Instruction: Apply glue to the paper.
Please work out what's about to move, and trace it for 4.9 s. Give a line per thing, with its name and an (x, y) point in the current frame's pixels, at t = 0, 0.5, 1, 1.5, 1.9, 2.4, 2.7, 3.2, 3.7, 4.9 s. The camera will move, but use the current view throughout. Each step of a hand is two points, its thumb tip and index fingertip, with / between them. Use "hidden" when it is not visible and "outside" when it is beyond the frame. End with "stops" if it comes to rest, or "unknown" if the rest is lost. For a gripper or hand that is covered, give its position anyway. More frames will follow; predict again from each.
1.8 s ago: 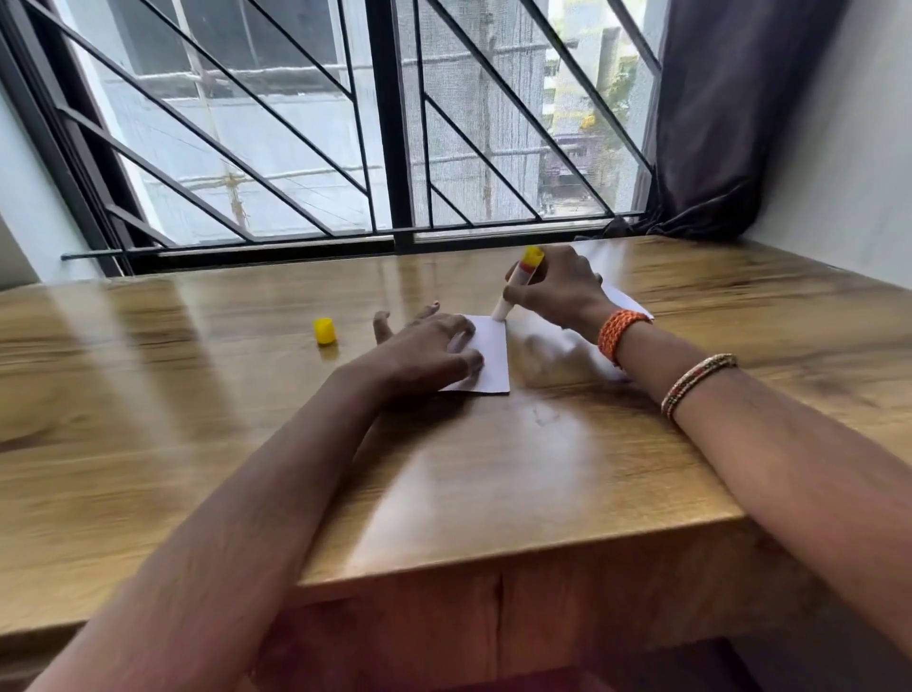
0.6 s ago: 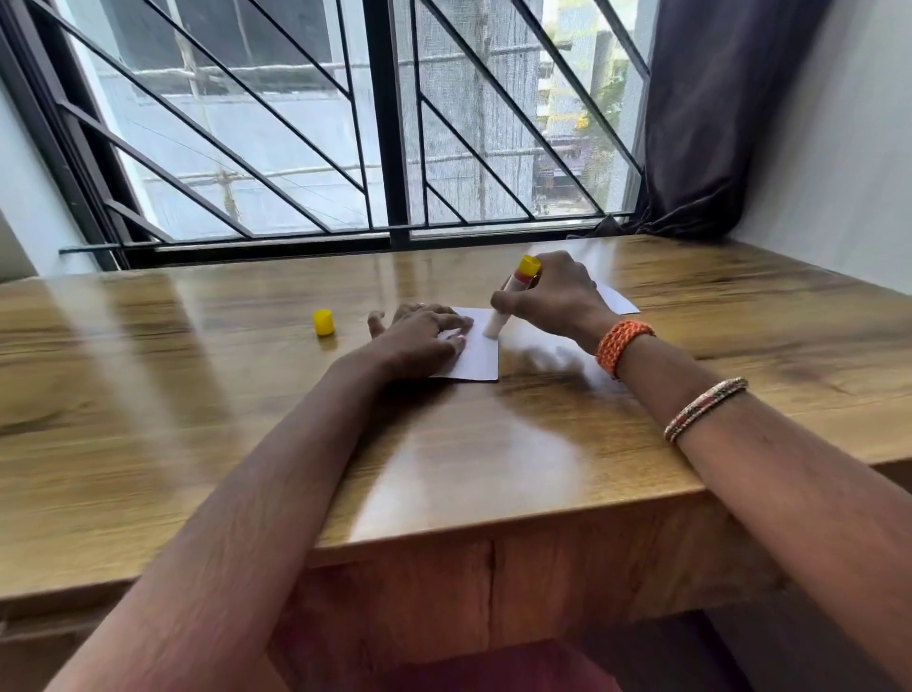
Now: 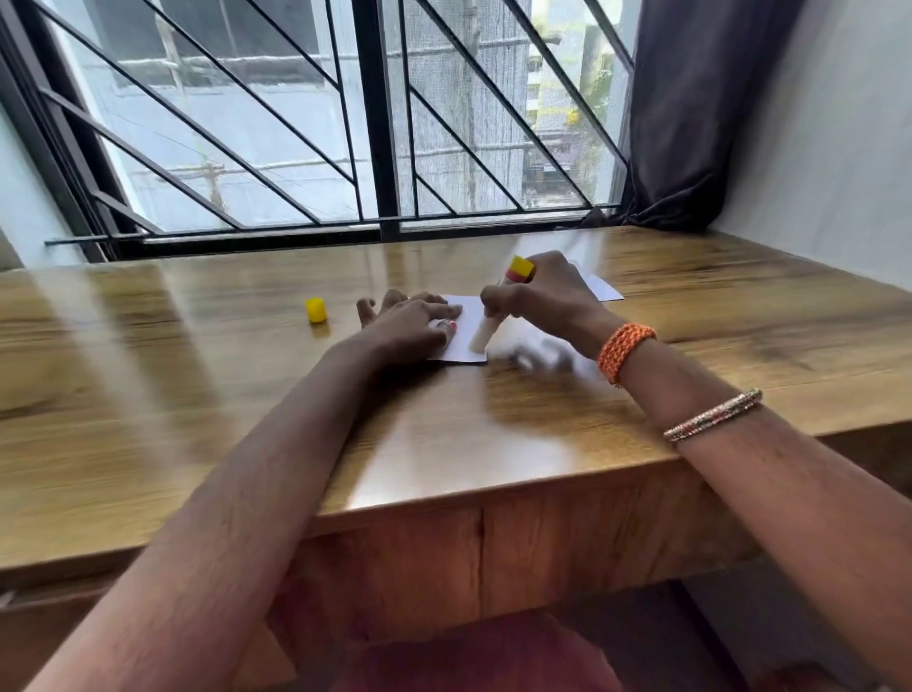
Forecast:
glue stick with yellow base: (502, 304) (507, 305) (538, 272) (517, 248) (515, 243) (507, 252) (504, 258) (502, 258) (501, 260) (513, 271)
white paper piece: (450, 332) (450, 332) (443, 340) (470, 335) (469, 318) (468, 319) (465, 320) (467, 320) (468, 321) (477, 319)
left hand: (453, 320)/(465, 303) (453, 320)/(462, 305) (448, 313)/(451, 312) (467, 330)/(473, 308) (474, 316)/(476, 311) (471, 314)/(476, 304) (462, 312)/(476, 302) (463, 314)/(473, 300) (465, 312)/(472, 296) (474, 312)/(481, 298)
right hand: (483, 298)/(496, 311) (488, 303)/(501, 311) (528, 260)/(535, 270) (504, 243)/(508, 258) (498, 244)/(516, 261) (492, 260)/(494, 265) (492, 269)/(491, 266) (488, 277)/(498, 262) (492, 273)/(500, 263) (507, 282)/(509, 273)

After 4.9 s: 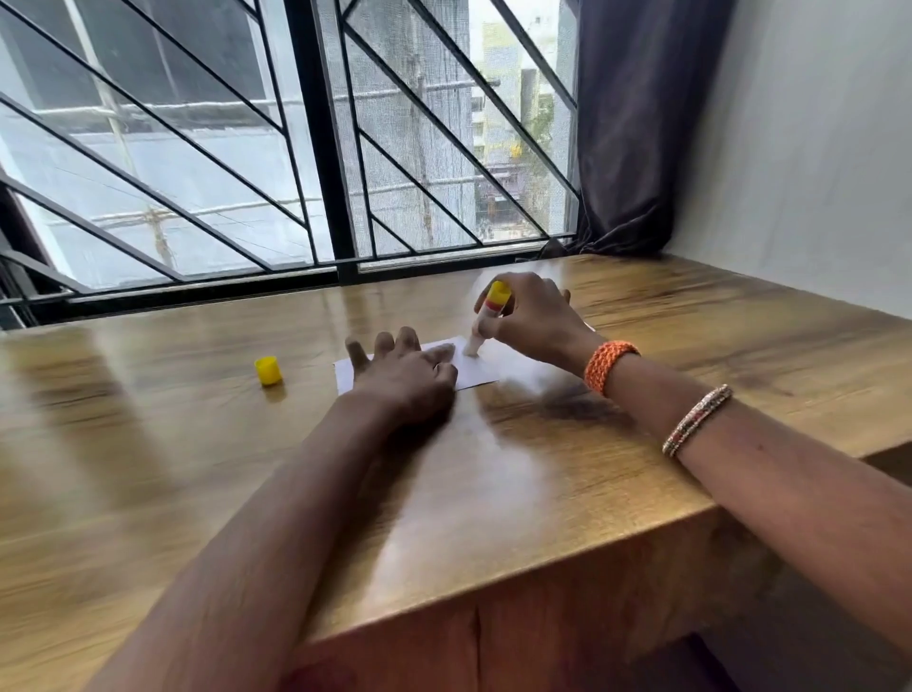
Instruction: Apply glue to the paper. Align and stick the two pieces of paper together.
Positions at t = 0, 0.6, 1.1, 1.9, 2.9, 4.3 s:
glue stick with yellow base: (486, 318) (513, 338) (514, 266) (434, 263) (425, 288) (425, 288)
white paper piece: (449, 365) (446, 367) (435, 369) (429, 380) stops
white paper piece: (512, 304) (512, 304) (512, 304) (512, 304) (512, 304) (562, 244)
left hand: (444, 358)/(451, 342) (436, 359)/(447, 341) (434, 353)/(442, 335) (371, 317)/(394, 310) (415, 324)/(434, 301) (432, 323)/(446, 283)
right hand: (477, 325)/(478, 315) (500, 344)/(502, 331) (492, 263)/(522, 263) (418, 278)/(420, 282) (459, 296)/(475, 257) (559, 248)/(552, 261)

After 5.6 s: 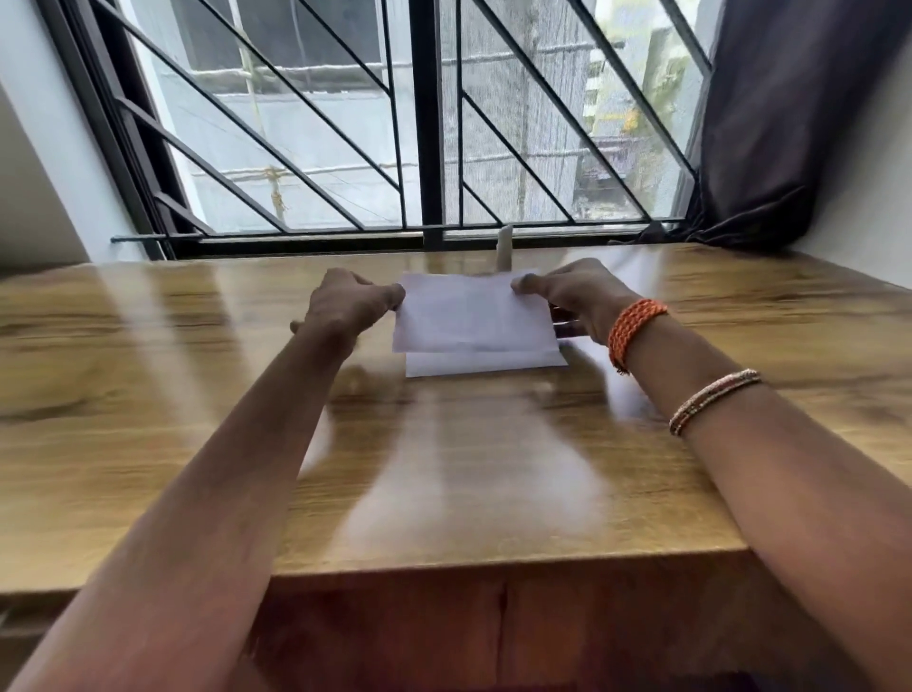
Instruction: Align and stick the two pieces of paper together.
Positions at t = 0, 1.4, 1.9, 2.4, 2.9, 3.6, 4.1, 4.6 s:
white paper piece: (482, 362) (482, 362) (482, 362) (499, 352) (485, 352) (476, 365) stops
white paper piece: (473, 312) (486, 330) (486, 327) (484, 317) (480, 314) (484, 302) (483, 319) (479, 323)
left hand: (408, 296)/(394, 307) (396, 327)/(401, 323) (388, 326)/(401, 318) (394, 327)/(407, 323) (400, 309)/(402, 332) (403, 324)/(392, 331) (390, 334)/(410, 310) (391, 334)/(411, 316)
right hand: (511, 287)/(522, 294) (513, 309)/(538, 297) (515, 304)/(533, 296) (516, 298)/(534, 294) (514, 303)/(524, 301) (528, 293)/(526, 292) (525, 307)/(533, 301) (524, 319)/(529, 313)

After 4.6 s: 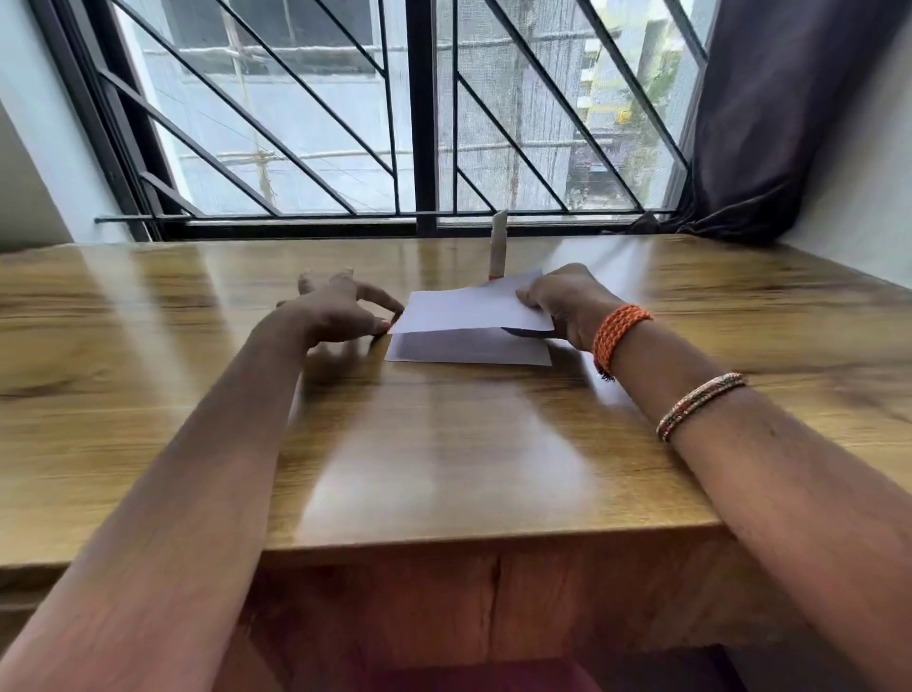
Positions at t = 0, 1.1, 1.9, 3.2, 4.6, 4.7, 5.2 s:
white paper piece: (473, 308) (470, 314) (469, 318) (468, 313) (492, 290) stops
left hand: (385, 318)/(405, 300) (386, 324)/(408, 301) (385, 323)/(410, 304) (365, 318)/(404, 295) (394, 314)/(410, 300) (409, 316)/(416, 300) (408, 322)/(417, 312)
right hand: (518, 305)/(523, 299) (509, 297)/(515, 301) (509, 294)/(516, 299) (516, 285)/(511, 296) (537, 287)/(534, 279) (545, 285)/(542, 278) (540, 284)/(540, 288)

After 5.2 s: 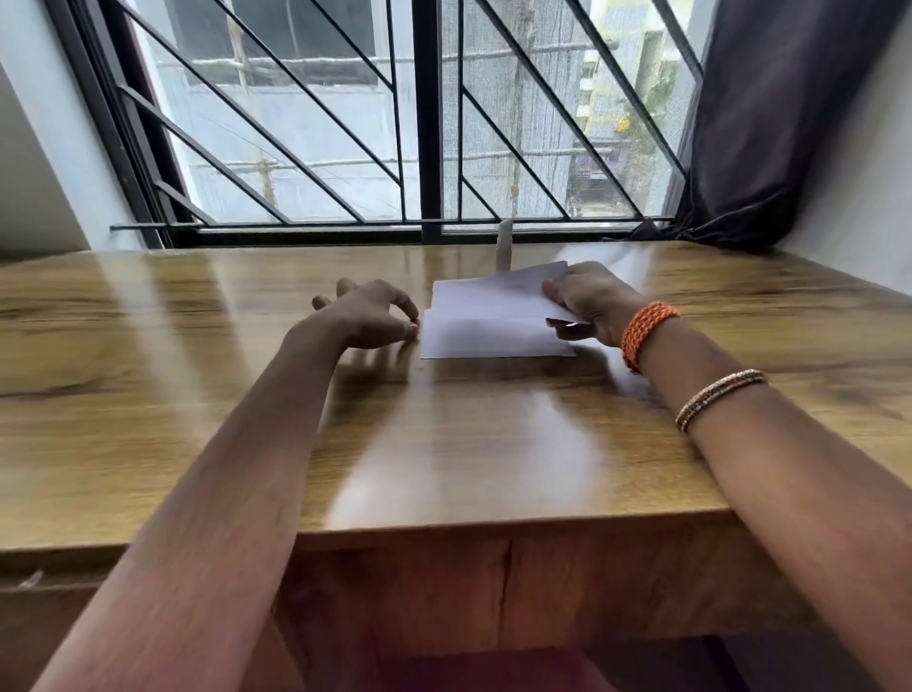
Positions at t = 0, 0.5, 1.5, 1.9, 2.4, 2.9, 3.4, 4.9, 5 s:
white paper piece: (500, 295) (496, 314) (489, 317) (488, 316) (487, 318) (485, 317) (486, 321) (486, 331) (462, 334)
left hand: (418, 325)/(426, 316) (413, 327)/(427, 311) (415, 327)/(421, 316) (415, 324)/(424, 313) (409, 307)/(423, 310) (412, 315)/(426, 306) (422, 327)/(424, 311) (467, 352)/(433, 314) (469, 347)/(434, 317)
right hand: (544, 288)/(545, 292) (535, 296)/(533, 299) (530, 292)/(527, 298) (532, 293)/(528, 296) (524, 290)/(526, 297) (525, 288)/(528, 293) (527, 286)/(529, 291) (532, 283)/(525, 284) (458, 302)/(468, 333)

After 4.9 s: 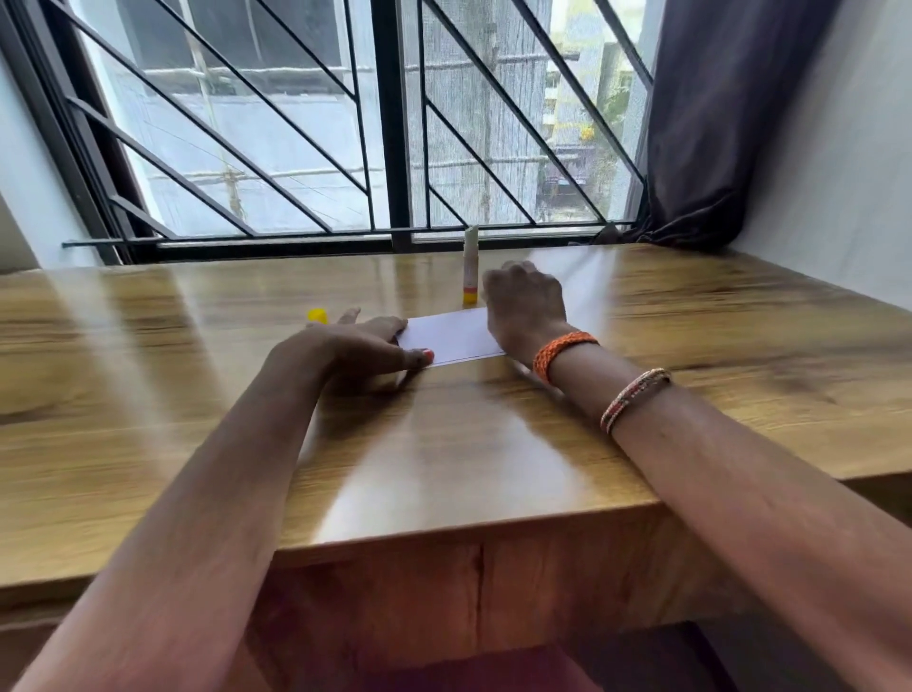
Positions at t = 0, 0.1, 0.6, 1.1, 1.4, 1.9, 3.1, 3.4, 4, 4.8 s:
white paper piece: (456, 337) (432, 341) (434, 336) (461, 323) (443, 334) (456, 335) (464, 333) (458, 323) (447, 338) (468, 338)
left hand: (437, 358)/(403, 322) (439, 354)/(405, 326) (435, 354)/(404, 326) (426, 361)/(408, 335) (437, 362)/(407, 339) (427, 357)/(401, 323) (440, 367)/(389, 354) (433, 370)/(387, 330) (420, 343)/(395, 356) (425, 314)/(411, 311)
right hand: (499, 288)/(492, 290) (426, 309)/(438, 340) (431, 326)/(454, 309) (412, 335)/(430, 321) (421, 326)/(434, 312) (459, 316)/(480, 300) (496, 327)/(511, 312) (410, 331)/(401, 322) (453, 311)/(460, 301) (493, 302)/(499, 301)

